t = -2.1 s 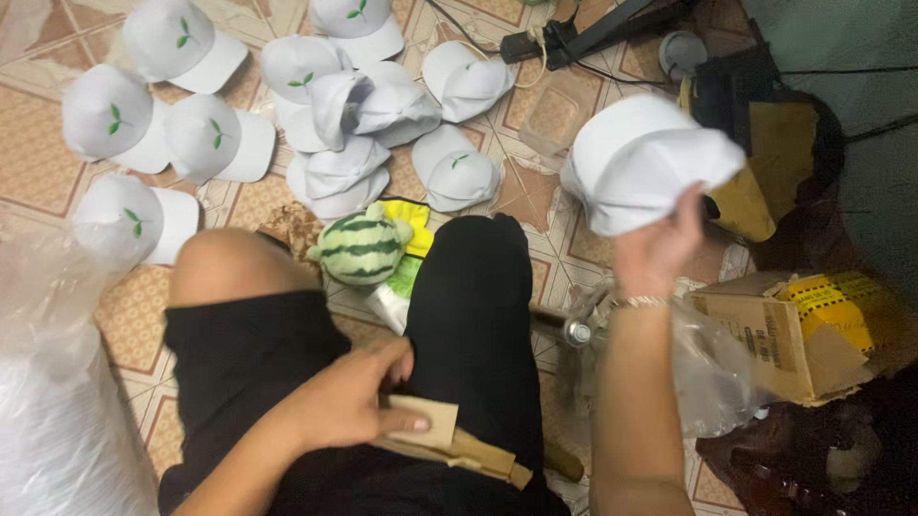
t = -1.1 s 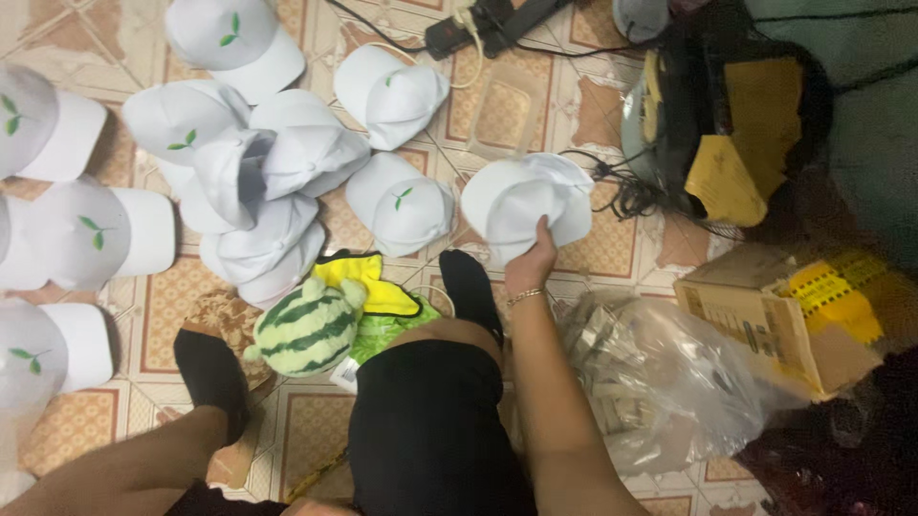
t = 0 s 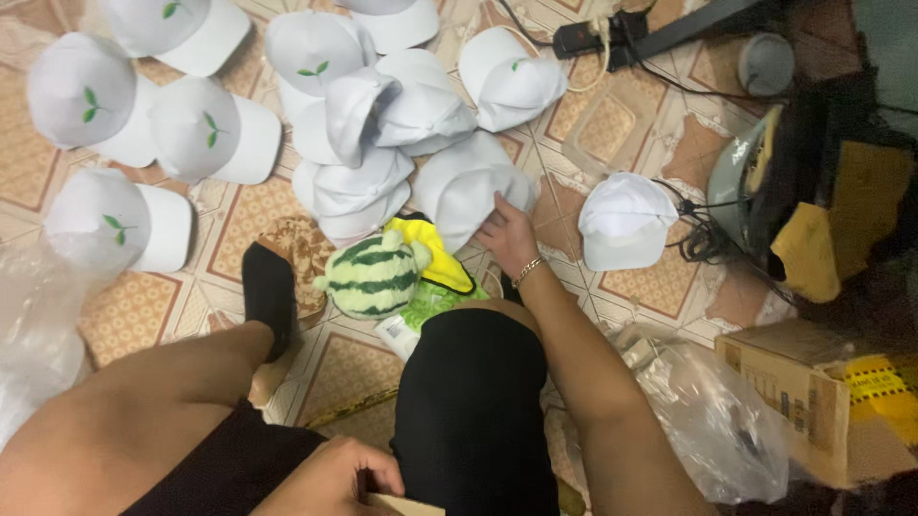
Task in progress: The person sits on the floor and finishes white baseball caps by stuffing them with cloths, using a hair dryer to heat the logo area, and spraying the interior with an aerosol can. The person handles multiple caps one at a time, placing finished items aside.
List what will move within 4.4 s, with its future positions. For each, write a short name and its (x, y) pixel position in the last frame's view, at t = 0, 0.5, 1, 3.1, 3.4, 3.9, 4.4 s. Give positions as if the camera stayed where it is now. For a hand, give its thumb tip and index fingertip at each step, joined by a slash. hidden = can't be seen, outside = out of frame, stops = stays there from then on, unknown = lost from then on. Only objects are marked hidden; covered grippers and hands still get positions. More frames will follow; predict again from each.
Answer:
white cap with green sprout logo: (627, 221) (626, 223) (731, 183) (169, 306) (99, 288) outside (157, 503)
watermelon plush toy: (373, 274) (373, 274) (373, 274) (373, 274) (373, 274) (359, 287) outside
bunch of cardboard strips: (402, 506) (423, 512) outside (513, 264) hidden hidden hidden
left hand: (387, 515)/(396, 497) (381, 510)/(380, 503) outside/(427, 469) (98, 179)/(46, 178) (120, 226)/(120, 202) (97, 241)/(102, 213) (265, 334)/(246, 258)
right hand: (501, 196)/(487, 195) (555, 243)/(572, 237) (727, 188)/(807, 148) (526, 321)/(532, 292) (496, 275)/(503, 267) (387, 294)/(382, 226) (534, 384)/(577, 226)

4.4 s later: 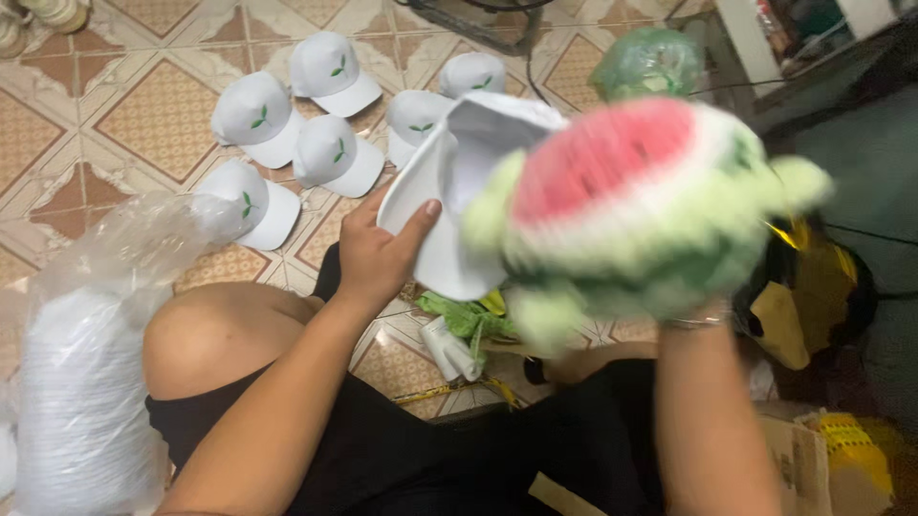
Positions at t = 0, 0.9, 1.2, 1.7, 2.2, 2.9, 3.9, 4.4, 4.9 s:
white cap with green sprout logo: (459, 179) (482, 266) (434, 403) (396, 432) (395, 443) (408, 426) (400, 292) (310, 223) (355, 226)
watermelon plush toy: (631, 215) (557, 261) (487, 469) outside outside outside (400, 308) (304, 187) (348, 174)
yellow and green cloths: (470, 312) (470, 312) (470, 312) (470, 312) (470, 312) (470, 312) (470, 312) (455, 303) (452, 316)
left hand: (433, 207)/(423, 180) (441, 303)/(442, 259) (397, 508)/(384, 445) (315, 405)/(309, 334) (340, 332)/(334, 332) (344, 345)/(332, 339) (349, 315)/(356, 311) (292, 241)/(303, 237) (332, 238)/(342, 248)
right hand: (561, 264)/(589, 160) (543, 314)/(605, 220) (503, 476)/(537, 303) (431, 427)/(438, 319) (416, 453)/(372, 361) (395, 416)/(353, 356) (508, 241)/(516, 223) (451, 318)/(463, 287) (445, 298)/(455, 289)

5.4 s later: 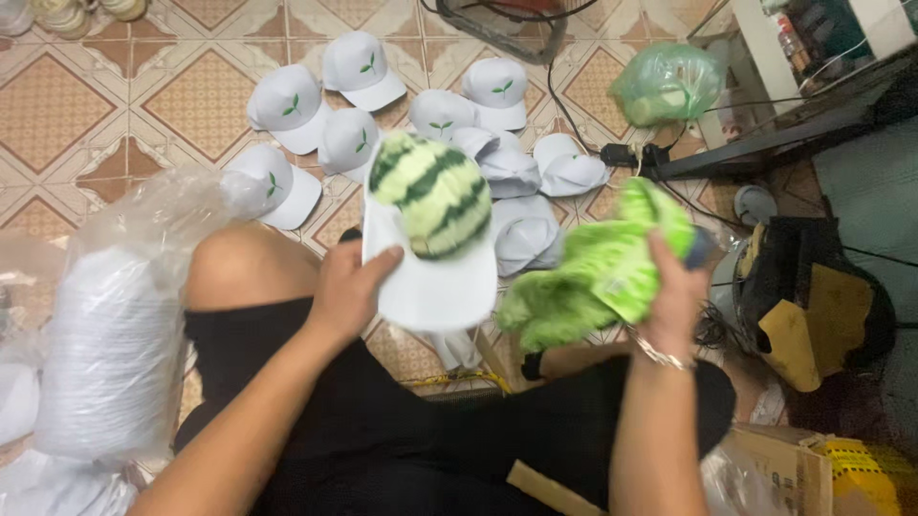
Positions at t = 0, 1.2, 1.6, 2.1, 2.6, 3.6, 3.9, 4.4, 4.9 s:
white cap with green sprout logo: (430, 244) (443, 411) (442, 413) (442, 409) (453, 402) (429, 387) (434, 390) (411, 406) (416, 394)
watermelon plush toy: (430, 193) hidden hidden (490, 306) (488, 294) hidden hidden hidden (506, 360)
yellow and green cloths: (602, 272) (506, 338) (489, 349) (496, 358) (501, 353) (495, 338) (494, 354) (469, 356) (474, 373)
left hand: (397, 252)/(408, 263) (430, 390)/(412, 407) (424, 394)/(411, 414) (423, 384)/(415, 364) (431, 348)/(419, 357) (397, 412)/(393, 440) (396, 388)/(407, 392) (397, 426)/(384, 332) (393, 417)/(404, 359)
right hand: (651, 233)/(653, 226) (462, 397)/(463, 363) (453, 379)/(443, 339) (449, 364)/(455, 331) (440, 328)/(440, 330) (453, 399)/(444, 387) (511, 434)/(539, 408) (438, 431)/(436, 399) (492, 428)/(516, 380)

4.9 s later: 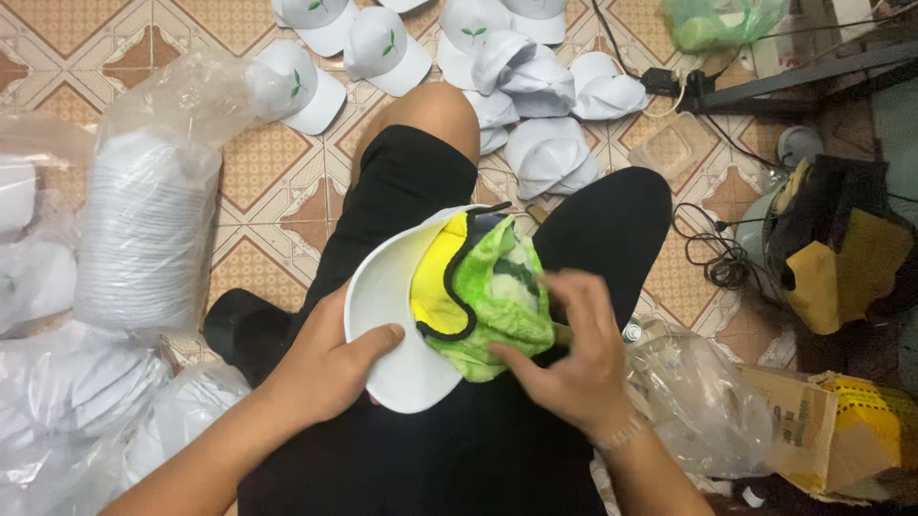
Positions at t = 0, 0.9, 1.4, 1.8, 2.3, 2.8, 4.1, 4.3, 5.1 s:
white cap with green sprout logo: (423, 308) (416, 300) (429, 298) (443, 274) (443, 268) (461, 258) (470, 251) (482, 272) (485, 274)
yellow and green cloths: (480, 294) (490, 293) (485, 313) (508, 264) (494, 295) (537, 236) (549, 263) (566, 282) hidden
left hand: (400, 328)/(410, 276) (396, 322)/(408, 286) (423, 322)/(447, 278) (452, 382)/(450, 265) (455, 286)/(449, 214) (511, 317)/(468, 324) (464, 315)/(442, 315) (446, 341)/(435, 331) (495, 349)/(508, 313)
right hand: (499, 347)/(523, 301) (554, 361)/(549, 321) (471, 398)/(462, 353) (462, 325)/(465, 295) (482, 380)/(468, 332) (533, 320)/(509, 292) (448, 290)/(456, 269) (467, 300)/(475, 278) (505, 308)/(525, 302)

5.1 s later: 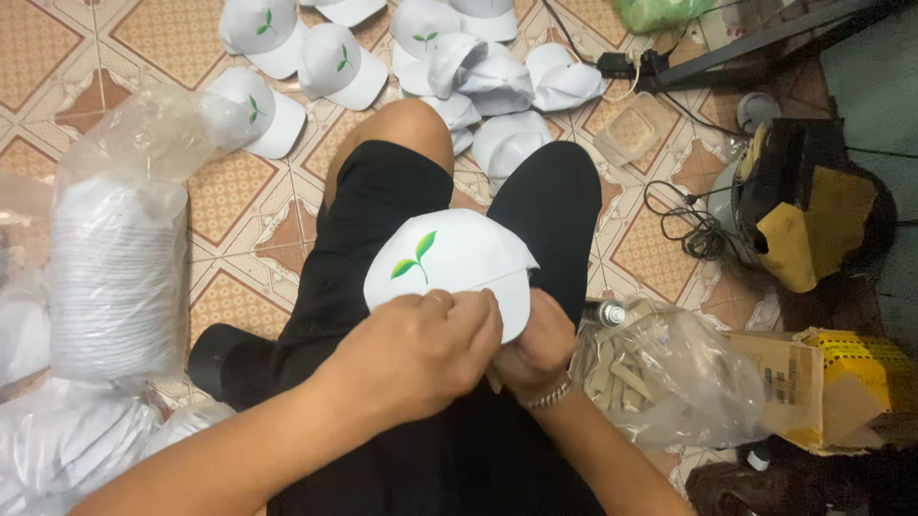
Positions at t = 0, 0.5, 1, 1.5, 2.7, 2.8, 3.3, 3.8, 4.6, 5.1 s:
white cap with green sprout logo: (448, 272) (458, 296) (487, 272) (535, 256) (482, 234) (483, 240) (480, 246) (468, 305) (399, 31) (370, 26)
watermelon plush toy: hidden hidden hidden (485, 314) (431, 296) (430, 304) (442, 287) hidden hidden hidden
yellow and green cloths: hidden hidden (422, 305) (558, 316) (487, 311) (459, 225) (495, 267) hidden hidden (402, 76)
cardboard strip: (475, 375) (475, 375) (475, 375) (475, 375) (475, 375) (475, 375) (475, 375) (476, 341) (477, 302) hidden
left hand: (462, 347)/(471, 309) (495, 384)/(510, 340) (421, 385)/(408, 331) (459, 312)/(428, 211) (380, 252)/(384, 215) (380, 265)/(385, 220) (382, 249)/(384, 179) (379, 265)/(364, 249) (350, 55)/(381, 19) (326, 18)/(355, 7)
right hand: (473, 305)/(493, 296) (505, 271)/(566, 267) (519, 265)/(521, 224) (523, 264)/(515, 237) (407, 245)/(400, 240) (414, 260)/(398, 248) (543, 255)/(559, 228) (516, 341)/(526, 338) (471, 314)/(474, 270) (467, 237)/(470, 215)

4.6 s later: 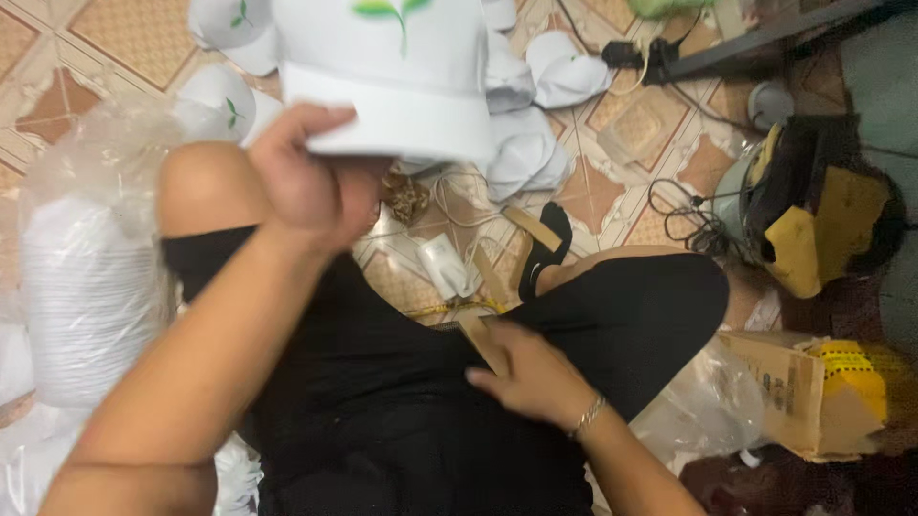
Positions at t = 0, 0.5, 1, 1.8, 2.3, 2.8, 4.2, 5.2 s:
white cap with green sprout logo: (387, 72) (352, 49) (326, 16) outside outside outside outside outside
yellow and green cloths: hidden (392, 105) (414, 68) outside outside hidden hidden hidden
cardboard strip: (483, 341) hidden hidden (492, 285) stops
white handheld steamer: (445, 267) (445, 267) (438, 272) (793, 64) (861, 2) outside (635, 12) (635, 22)
left hand: (330, 109)/(365, 54) (299, 45)/(332, 25) (301, 83)/(310, 30) outside outside outside (406, 59)/outside (389, 53)/outside
right hand: (478, 358)/(480, 308) (467, 252)/(470, 228) (438, 322)/(441, 290) (662, 142)/(655, 106) (688, 92)/(673, 101) (734, 74)/(698, 93) (545, 114)/(553, 127) (543, 118)/(556, 132)

